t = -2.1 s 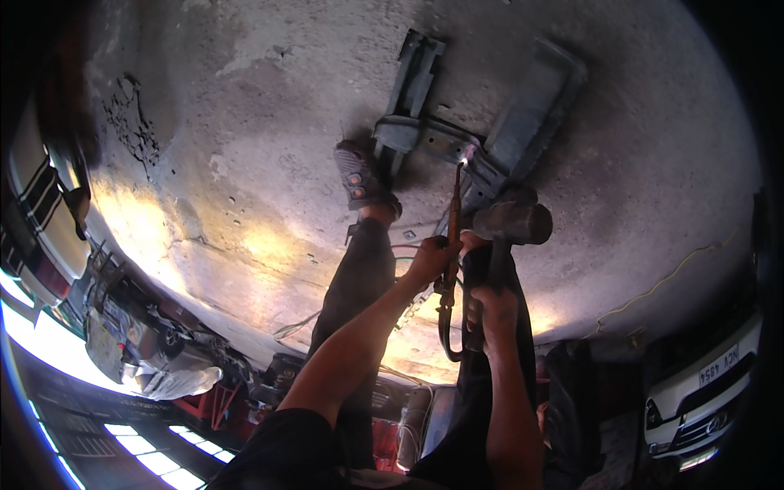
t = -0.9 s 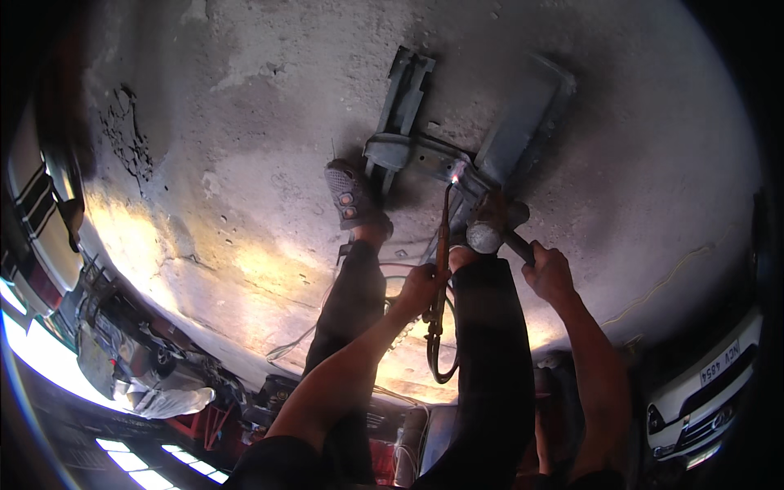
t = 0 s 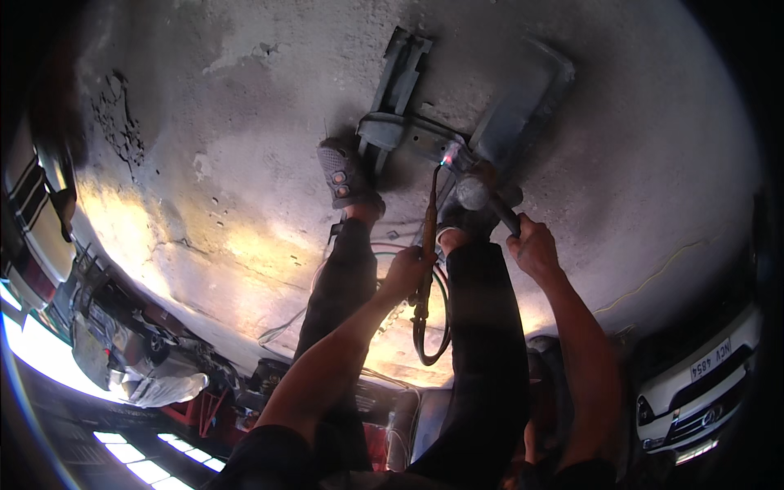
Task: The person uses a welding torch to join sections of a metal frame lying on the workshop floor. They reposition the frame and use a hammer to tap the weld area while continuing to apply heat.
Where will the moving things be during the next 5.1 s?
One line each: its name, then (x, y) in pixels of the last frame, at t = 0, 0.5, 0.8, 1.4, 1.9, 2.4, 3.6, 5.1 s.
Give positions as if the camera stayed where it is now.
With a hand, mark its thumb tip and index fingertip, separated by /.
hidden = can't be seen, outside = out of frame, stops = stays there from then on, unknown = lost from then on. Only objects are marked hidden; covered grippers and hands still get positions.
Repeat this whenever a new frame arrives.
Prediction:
brass gas welding torch: (429, 238) (423, 240) (425, 234) (419, 237) (425, 240) (425, 173) (421, 242) (428, 239)
short-handled sledgehammer: (488, 200) (313, 380) (493, 199) (391, 314) (488, 178) (445, 249) (472, 245) (470, 218)
right hand: (515, 237)/(521, 228) (409, 364)/(406, 343) (509, 240)/(515, 230) (450, 324)/(454, 311) (507, 231)/(512, 215) (489, 249)/(494, 238) (506, 279)/(512, 265) (503, 250)/(509, 238)

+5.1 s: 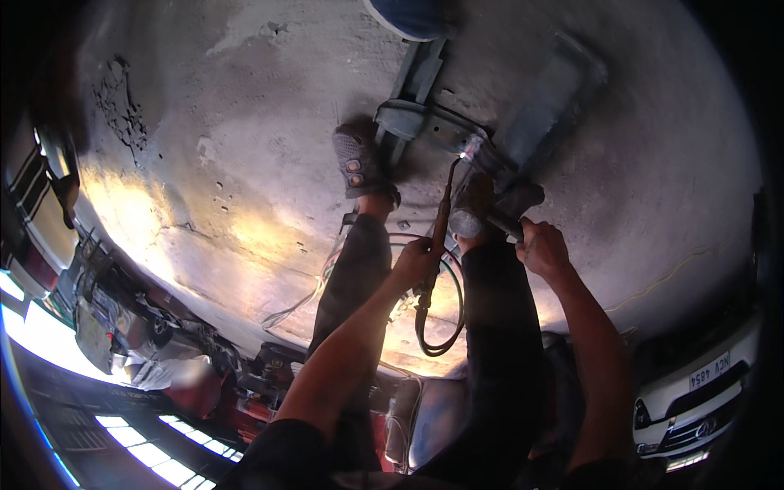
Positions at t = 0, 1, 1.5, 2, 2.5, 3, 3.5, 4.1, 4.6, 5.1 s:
brass gas welding torch: (439, 233) (443, 225) (447, 219) (448, 213) stops
short-handled sledgehammer: (484, 213) (537, 186) (501, 268) (509, 254) (503, 253) (499, 253) stops
left hand: (441, 246)/(436, 252) (443, 241)/(438, 246) (452, 232)/(445, 236) (451, 225)/(446, 232) stops
right hand: (517, 249)/(523, 236) (529, 249)/(531, 247) (461, 330)/(462, 333) (474, 305)/(472, 306) (466, 303)/(466, 310) (465, 301)/(464, 307) stops

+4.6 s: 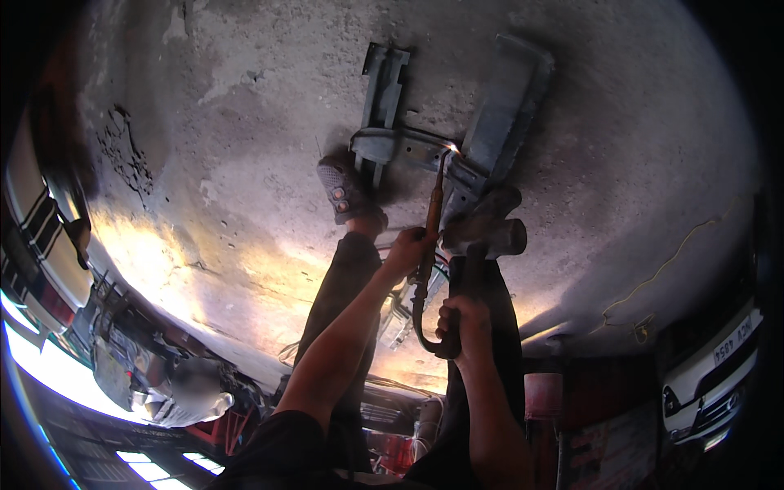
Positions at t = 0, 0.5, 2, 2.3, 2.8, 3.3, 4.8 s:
brass gas welding torch: (432, 223) (433, 222) (432, 228) (429, 230) stops
left hand: (433, 234)/(431, 243) (435, 233)/(432, 242) (435, 239)/(431, 246) (431, 240)/(428, 251) (430, 250)/(427, 259) stops

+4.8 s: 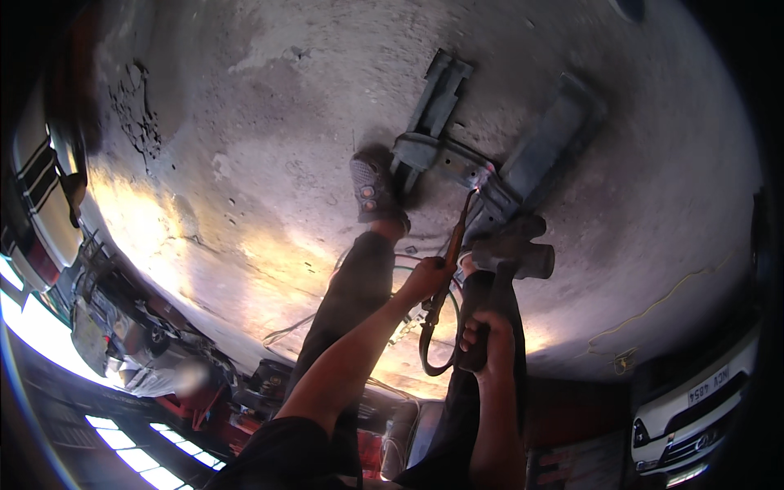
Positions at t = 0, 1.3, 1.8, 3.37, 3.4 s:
left hand: (454, 266)/(448, 272) (464, 257)/(458, 265) stops

